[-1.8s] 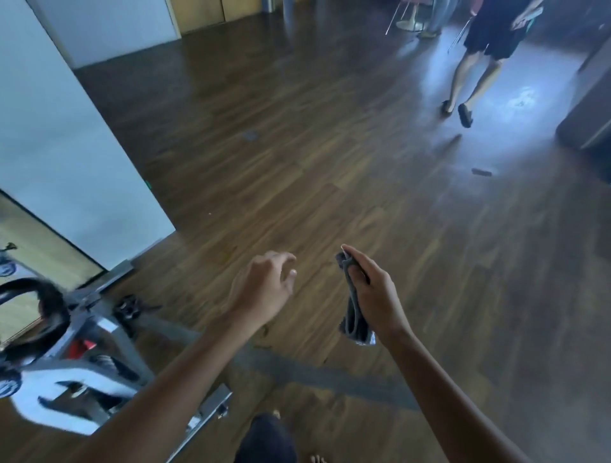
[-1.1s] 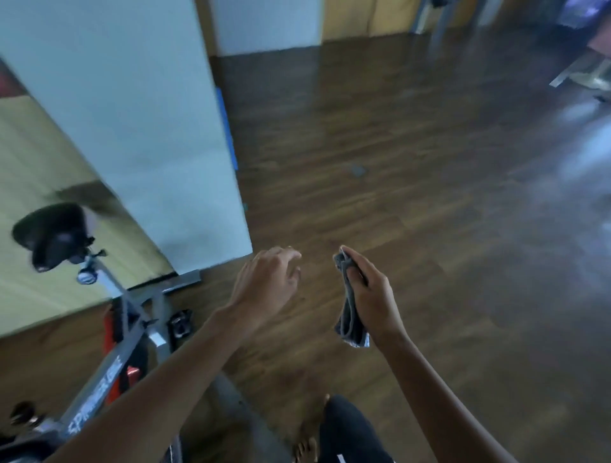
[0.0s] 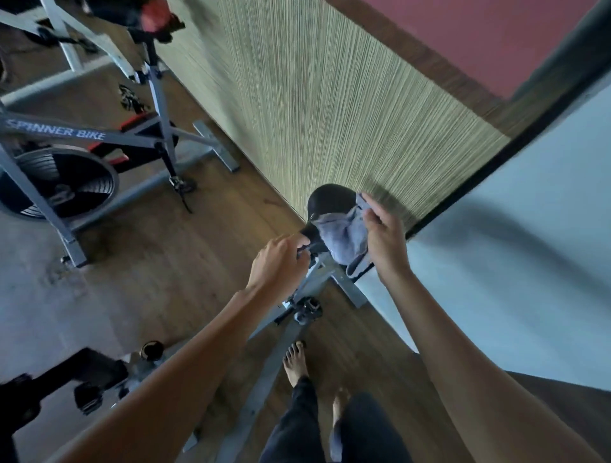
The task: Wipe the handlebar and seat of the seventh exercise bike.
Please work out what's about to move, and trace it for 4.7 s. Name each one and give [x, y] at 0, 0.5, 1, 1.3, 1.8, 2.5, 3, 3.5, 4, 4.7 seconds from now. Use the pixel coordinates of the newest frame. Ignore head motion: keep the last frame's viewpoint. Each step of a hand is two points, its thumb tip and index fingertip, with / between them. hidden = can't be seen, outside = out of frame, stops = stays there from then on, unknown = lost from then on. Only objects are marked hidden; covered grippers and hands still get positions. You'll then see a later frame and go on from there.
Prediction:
small grey rag: [343, 235] [349, 212] [340, 218] [339, 214] [334, 219] [354, 210] [329, 214] [324, 217] [327, 217] [359, 232]
left hand: [300, 249]/[309, 240] [314, 209]/[319, 204] [308, 218]/[308, 209] [302, 214]/[301, 200] [295, 209]/[288, 194] [312, 215]/[300, 196] [291, 227]/[295, 221] [287, 233]/[292, 226] [286, 237]/[292, 230] [304, 234]/[306, 219]
right hand: [368, 212]/[361, 195] [372, 176]/[364, 164] [359, 200]/[356, 189] [364, 196]/[361, 181] [359, 195]/[376, 186] [390, 185]/[396, 176] [331, 201]/[331, 195] [314, 221]/[318, 204] [319, 218]/[321, 206] [364, 232]/[369, 218]

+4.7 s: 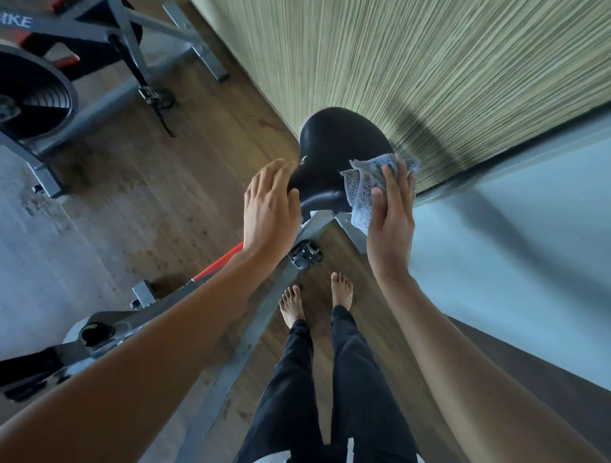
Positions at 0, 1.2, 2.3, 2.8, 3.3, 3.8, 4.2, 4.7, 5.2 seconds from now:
small grey rag: [370, 189] [370, 157] [322, 123] [365, 161] [327, 137] [359, 160] [346, 141] [361, 174] [356, 166]
left hand: [288, 191]/[292, 167] [317, 183]/[314, 155] [323, 183]/[306, 160] [312, 187]/[301, 159] [296, 203]/[285, 174] [298, 201]/[281, 178] [298, 200]/[282, 178] [290, 203]/[280, 174] [290, 204]/[280, 175]
right hand: [378, 190]/[388, 168] [385, 137]/[379, 140] [318, 97]/[325, 122] [375, 154]/[384, 134] [317, 124]/[313, 107] [342, 174]/[346, 145] [359, 135]/[363, 110] [350, 204]/[350, 169] [336, 188]/[334, 155]

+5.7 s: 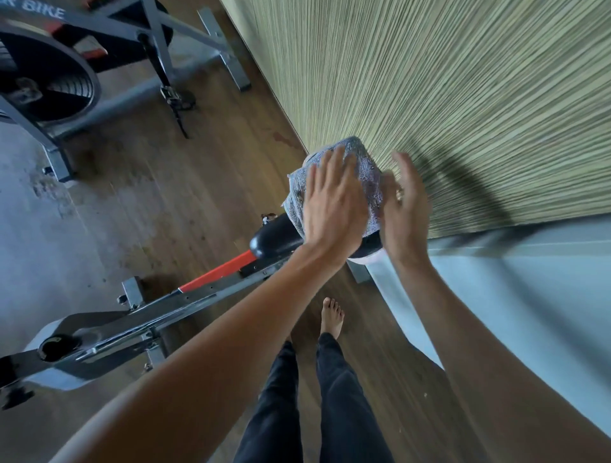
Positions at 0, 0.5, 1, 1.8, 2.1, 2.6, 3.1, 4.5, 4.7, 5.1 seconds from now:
small grey rag: [334, 186] [315, 204] [277, 231] [275, 229] [285, 228] [304, 224] [297, 226] [353, 205] [348, 210] [349, 210]
left hand: [351, 181]/[344, 152] [336, 186]/[301, 167] [309, 236]/[281, 202] [302, 241]/[299, 202] [307, 241]/[308, 201] [339, 250]/[347, 202] [336, 223]/[295, 185] [278, 210]/[283, 220] [278, 208]/[282, 226] [277, 209]/[280, 229]
right hand: [389, 170]/[393, 151] [366, 184]/[373, 167] [358, 185]/[376, 163] [355, 194]/[373, 168] [358, 194]/[374, 169] [372, 191]/[367, 170] [368, 194]/[366, 172] [318, 213]/[327, 178] [335, 204]/[357, 171] [356, 197]/[365, 194]

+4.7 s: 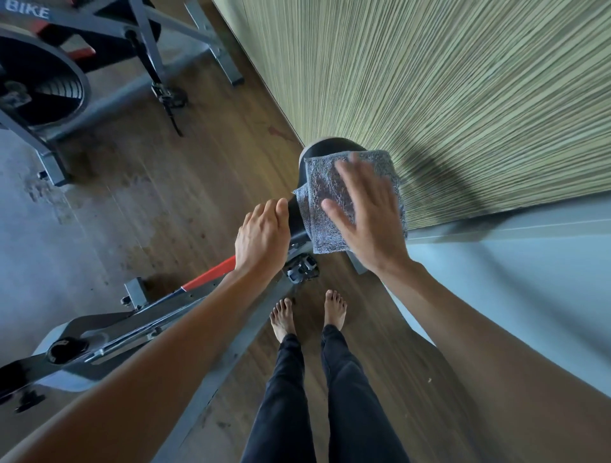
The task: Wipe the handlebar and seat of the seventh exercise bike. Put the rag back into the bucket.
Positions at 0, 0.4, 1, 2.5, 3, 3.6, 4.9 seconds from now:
small grey rag: [347, 200] [349, 201] [344, 199] outside outside outside outside
left hand: [278, 202]/[283, 219] [277, 203]/[280, 223] [276, 200]/[277, 218] outside unknown
right hand: [335, 196]/[355, 161] [355, 188]/[364, 184] [366, 180]/[361, 185] outside outside outside outside

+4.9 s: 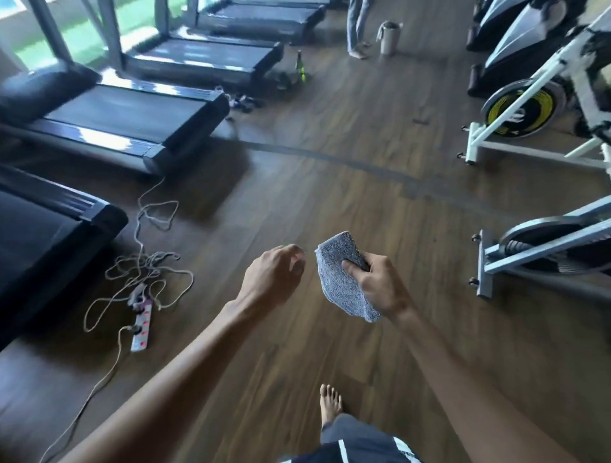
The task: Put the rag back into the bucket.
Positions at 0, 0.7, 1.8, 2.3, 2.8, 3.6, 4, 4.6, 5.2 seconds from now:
small grey rag: [343, 277] [375, 115] [390, 10] outside outside outside outside outside [393, 22]
left hand: [300, 256]/[304, 255] [356, 91]/[358, 94] [379, 2]/[380, 6] outside outside outside outside outside/[389, 3] [386, 26]/[387, 26]
right hand: [341, 261]/[347, 273] [377, 102]/[378, 112] [391, 10]/[392, 11] outside outside outside outside [398, 2]/outside [394, 25]/[397, 22]

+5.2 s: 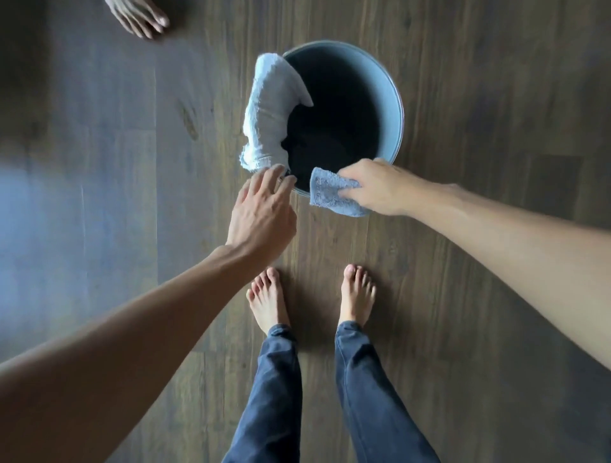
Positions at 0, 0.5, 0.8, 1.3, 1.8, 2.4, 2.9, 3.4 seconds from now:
small grey rag: [336, 192] [329, 188] [328, 188] [340, 186] [353, 184] [349, 184] [346, 188] [354, 186]
left hand: [283, 204]/[288, 175] [285, 208]/[288, 178] [286, 206]/[290, 173] [303, 215]/[313, 186] [302, 215]/[313, 187] [289, 210]/[294, 178] [286, 215]/[293, 182] [283, 236]/[290, 220]
right hand: [342, 193]/[363, 193] [341, 185]/[342, 166] [347, 179]/[340, 177] [357, 187]/[363, 170] [382, 173]/[380, 153] [345, 210]/[341, 189] [348, 200]/[336, 179] [357, 224]/[350, 214]

